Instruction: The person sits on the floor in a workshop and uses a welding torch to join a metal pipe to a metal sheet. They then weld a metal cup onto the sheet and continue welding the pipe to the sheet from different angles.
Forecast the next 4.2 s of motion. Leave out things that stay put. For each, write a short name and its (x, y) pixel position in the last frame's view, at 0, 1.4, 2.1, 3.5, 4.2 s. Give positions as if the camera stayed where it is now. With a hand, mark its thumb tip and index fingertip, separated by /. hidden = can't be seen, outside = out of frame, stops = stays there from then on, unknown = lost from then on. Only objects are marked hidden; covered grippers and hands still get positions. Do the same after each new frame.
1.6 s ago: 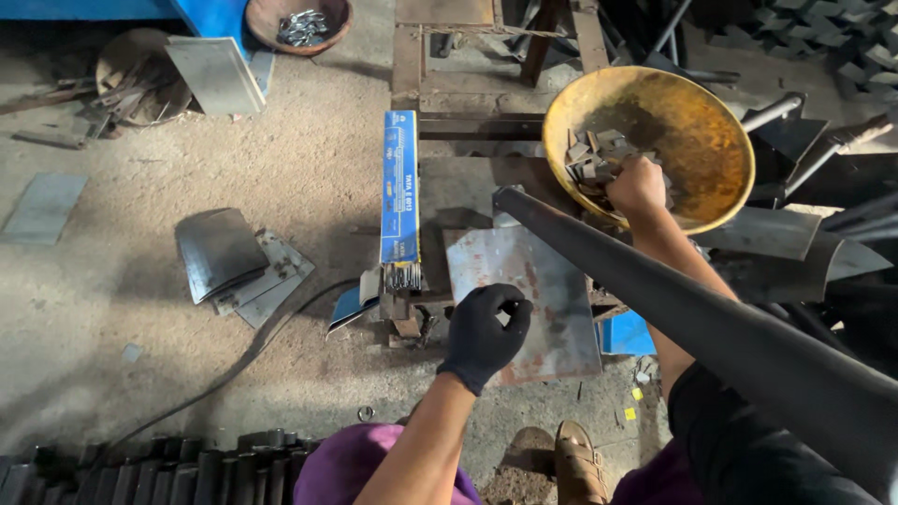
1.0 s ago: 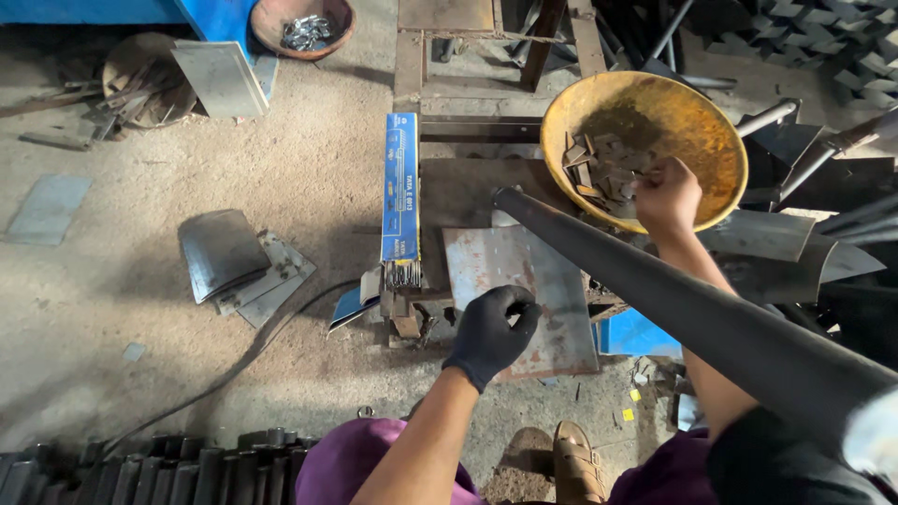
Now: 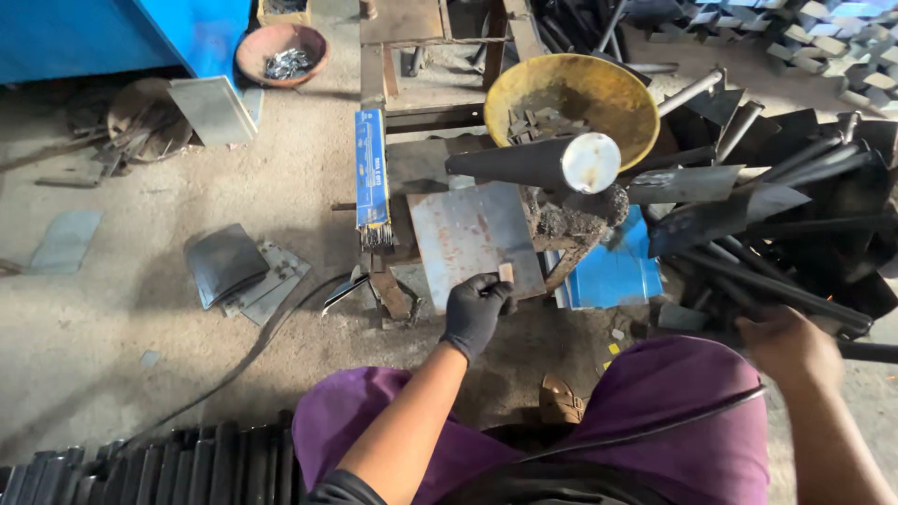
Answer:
small flat metal piece: (507, 274) (465, 273) hidden hidden hidden
welding electrode holder with cable: hidden (631, 174) (540, 176) (528, 193) (517, 197)
left hand: (509, 284)/(510, 285) (471, 284)/(461, 283) (467, 199)/(455, 208) (445, 196)/(437, 197) (459, 150)/(483, 178)
right hand: (737, 319)/(758, 313) (671, 168)/(630, 172) (564, 163)/(537, 181) (540, 182)/(518, 187) (530, 177)/(510, 190)

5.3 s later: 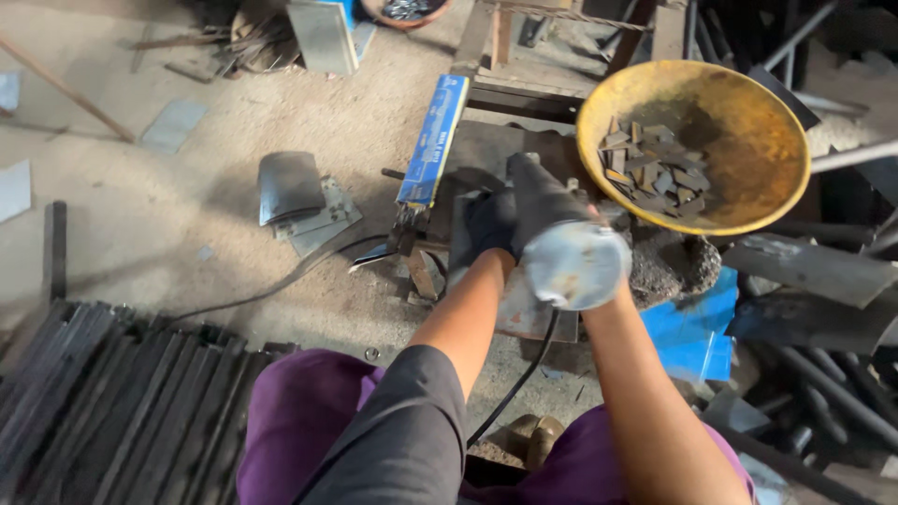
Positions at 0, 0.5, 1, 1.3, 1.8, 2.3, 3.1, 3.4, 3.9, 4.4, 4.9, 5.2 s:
capped metal pipe: (550, 222) (550, 222) (550, 222) (550, 222) (550, 222) (550, 222) (550, 222) (550, 222) (607, 224) (612, 237) (640, 244) (628, 242)
welding electrode holder with cable: (584, 203) (564, 232) (557, 234) (559, 238) (558, 235) (583, 228) (663, 230) (660, 232) (606, 240) (567, 239) (562, 243) (561, 248)
left hand: (548, 199)/(530, 190) (564, 183)/(553, 177) (560, 200)/(545, 192) (560, 199)/(542, 189) (568, 193)/(546, 179) (560, 198)/(536, 179) (537, 208)/(509, 178) (527, 209)/(501, 177) (549, 215)/(554, 180) (544, 209)/(557, 188) (576, 236)/(579, 189) (565, 226)/(572, 190)
right hand: (585, 209)/(562, 217) (576, 219)/(560, 230) (572, 222)/(554, 230) (572, 223)/(554, 231) (569, 222)/(552, 228) (597, 216)/(574, 222) (687, 228)/(657, 219) (676, 230)/(651, 220) (594, 244)/(599, 239) (548, 261)/(580, 240) (541, 274)/(572, 239) (538, 274)/(571, 241)

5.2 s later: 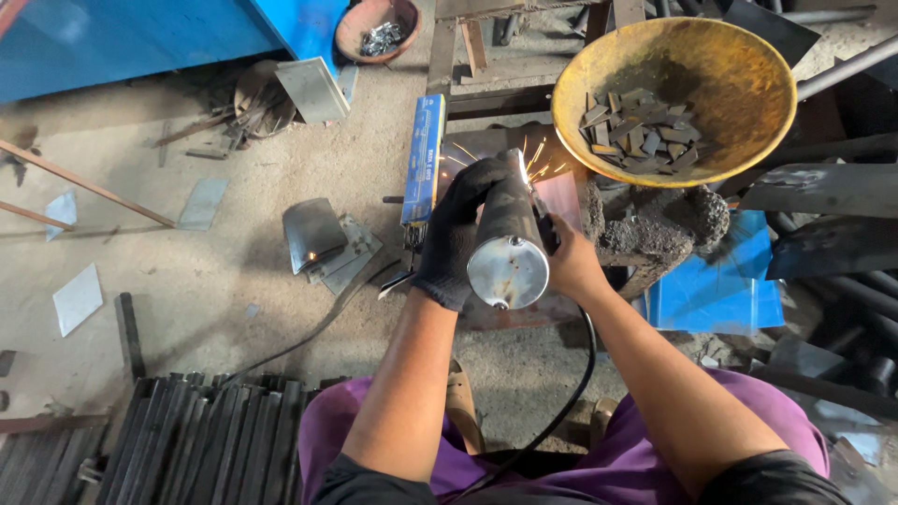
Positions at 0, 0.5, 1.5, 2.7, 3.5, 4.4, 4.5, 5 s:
capped metal pipe: (508, 227) (502, 227) (489, 232) (495, 226) (495, 217) (493, 227) stops
welding electrode holder with cable: (543, 224) (541, 226) (541, 236) (539, 240) (570, 196) (653, 190) (656, 178) (707, 198)
left hand: (509, 210)/(502, 177) (508, 215)/(502, 178) (507, 203)/(502, 173) (505, 200)/(499, 173) (505, 194)/(500, 170) (399, 244)/(390, 249) (399, 245)/(392, 251) (397, 238)/(395, 246)
right hand: (525, 256)/(553, 215) (527, 252)/(548, 225) (524, 256)/(545, 222) (522, 259)/(548, 229) (558, 217)/(572, 199) (634, 240)/(675, 176) (636, 233)/(676, 174) (677, 238)/(690, 189)

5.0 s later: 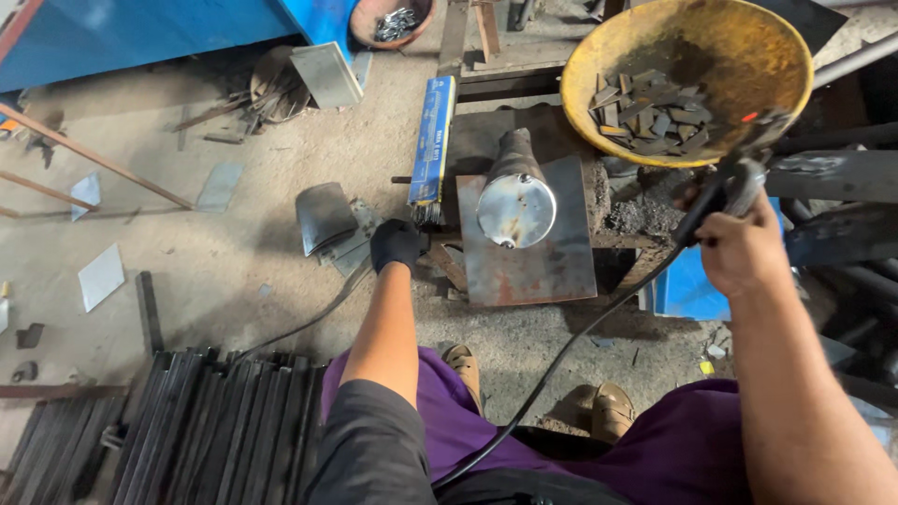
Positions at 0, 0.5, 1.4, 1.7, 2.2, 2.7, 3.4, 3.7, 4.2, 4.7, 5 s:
capped metal pipe: (515, 182) (515, 182) (515, 182) (515, 182) (515, 182) (515, 182) (506, 198) (510, 213) (500, 207) (495, 209) (495, 214)
welding electrode holder with cable: (732, 180) (688, 180) (644, 230) (610, 263) (604, 257) (644, 246) (726, 236) (668, 246) (699, 237) (705, 235) (692, 247)
welding rod: hidden (405, 245) (471, 327) (473, 331) (474, 319) (526, 235) (627, 177) (592, 199) (614, 191) (615, 185) (612, 198)
left hand: (408, 222)/(406, 231) (409, 281)/(391, 284) (469, 328)/(466, 318) (500, 318)/(495, 305) (508, 317)/(506, 305) (447, 274)/(444, 265) (508, 214)/(469, 159) (529, 197)/(522, 168) (523, 189)/(499, 159) (520, 188)/(499, 161) (522, 188)/(517, 162)
right hand: (700, 221)/(714, 171) (668, 210)/(711, 174) (629, 260)/(645, 223) (606, 301)/(613, 257) (605, 294)/(613, 254) (637, 248)/(630, 232) (682, 265)/(724, 243) (625, 281)/(671, 248) (652, 264)/(687, 249) (665, 258)/(696, 247) (653, 279)/(684, 270)

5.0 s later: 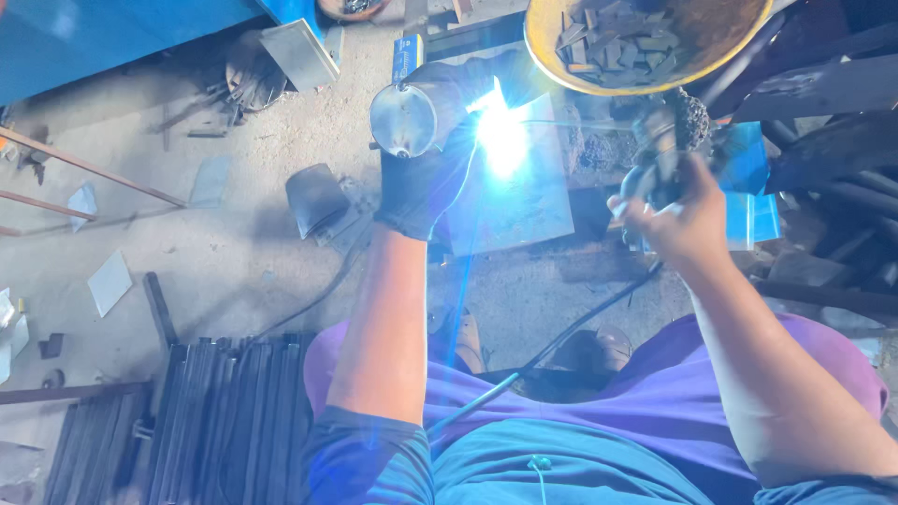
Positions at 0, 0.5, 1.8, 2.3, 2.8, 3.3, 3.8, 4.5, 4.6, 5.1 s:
capped metal pipe: (428, 109) (436, 115) (444, 118) (454, 115) (532, 65) outside outside outside outside (555, 1)
rusty metal sheet: (509, 180) (509, 180) (509, 180) (509, 180) (524, 172) (558, 146) (570, 142) (570, 138) (571, 137) (559, 142)
small flat metal piece: (483, 112) (483, 112) hidden hidden (511, 97) (513, 96) hidden hidden hidden hidden
welding electrode holder with cable: (657, 161) (638, 179) (638, 187) (682, 163) (636, 212) (528, 255) (516, 233) (507, 233) (509, 234) (512, 241)
welding rod: (575, 123) (562, 125) (565, 143) (609, 100) (571, 115) (480, 177) (472, 170) stops
left hand: (478, 114)/(470, 89) (483, 118)/(464, 94) (488, 121)/(472, 98) (498, 122)/(481, 103) (479, 210)/(471, 221) (558, 230)/(562, 234) (587, 224)/(588, 209) (595, 223)/(600, 214) (595, 223)/(598, 216) (588, 223)/(593, 221)
right hand: (622, 199)/(651, 187) (602, 216)/(643, 177) (602, 223)/(635, 185) (627, 192)/(675, 173) (617, 233)/(651, 188) (531, 278)/(529, 237) (515, 255)/(513, 214) (511, 256)/(508, 216) (511, 257)/(507, 219) (516, 258)/(512, 225)

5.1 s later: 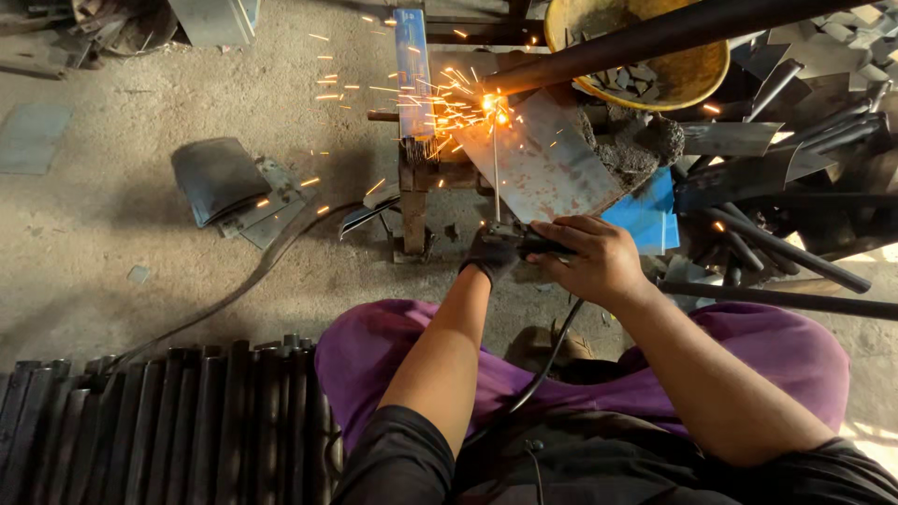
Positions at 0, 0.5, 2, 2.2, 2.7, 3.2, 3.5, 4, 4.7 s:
capped metal pipe: (659, 36) (634, 41) (584, 52) stops
left hand: (522, 238)/(526, 237) (522, 236)/(530, 232) (529, 301)/(514, 300) (529, 302)/(510, 307) (533, 306)/(509, 309) stops

